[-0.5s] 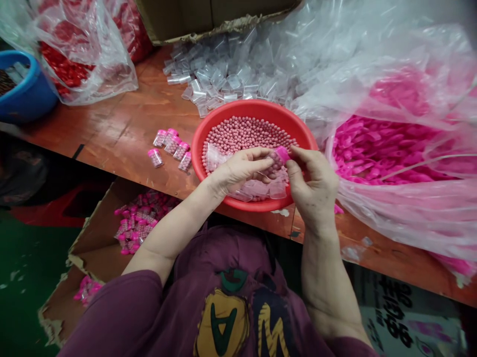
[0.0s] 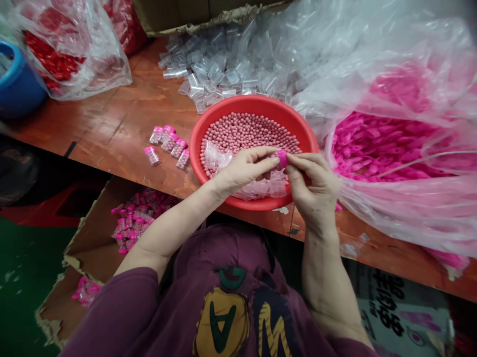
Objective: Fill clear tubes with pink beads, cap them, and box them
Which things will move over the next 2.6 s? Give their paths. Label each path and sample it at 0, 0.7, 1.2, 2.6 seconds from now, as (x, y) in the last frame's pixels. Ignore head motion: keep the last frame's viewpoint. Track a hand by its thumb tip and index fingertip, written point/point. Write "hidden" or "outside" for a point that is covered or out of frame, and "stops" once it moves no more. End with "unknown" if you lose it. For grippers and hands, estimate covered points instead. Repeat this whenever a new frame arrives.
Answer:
clear tube of pink beads: (274, 162) (277, 173) (282, 171) (269, 165)
pink cap with loop: (282, 159) (287, 171) (287, 168) (275, 158)
left hand: (284, 158)/(286, 157) (296, 173)/(283, 173) (303, 171)/(286, 169) (293, 163)/(276, 164)
right hand: (285, 164)/(279, 155) (292, 142)/(259, 131) (309, 144)/(286, 154) (249, 173)/(266, 147)

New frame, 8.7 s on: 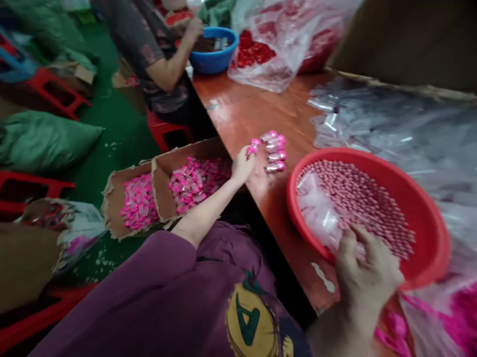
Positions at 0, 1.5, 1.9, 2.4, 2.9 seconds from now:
bunch of pink-capped bead tubes: (273, 151) (287, 166) hidden hidden hidden
left hand: (256, 152)/(259, 148) (285, 177)/(291, 174) (238, 157)/(238, 152) (376, 218)/(371, 216) (360, 218)/(368, 215)

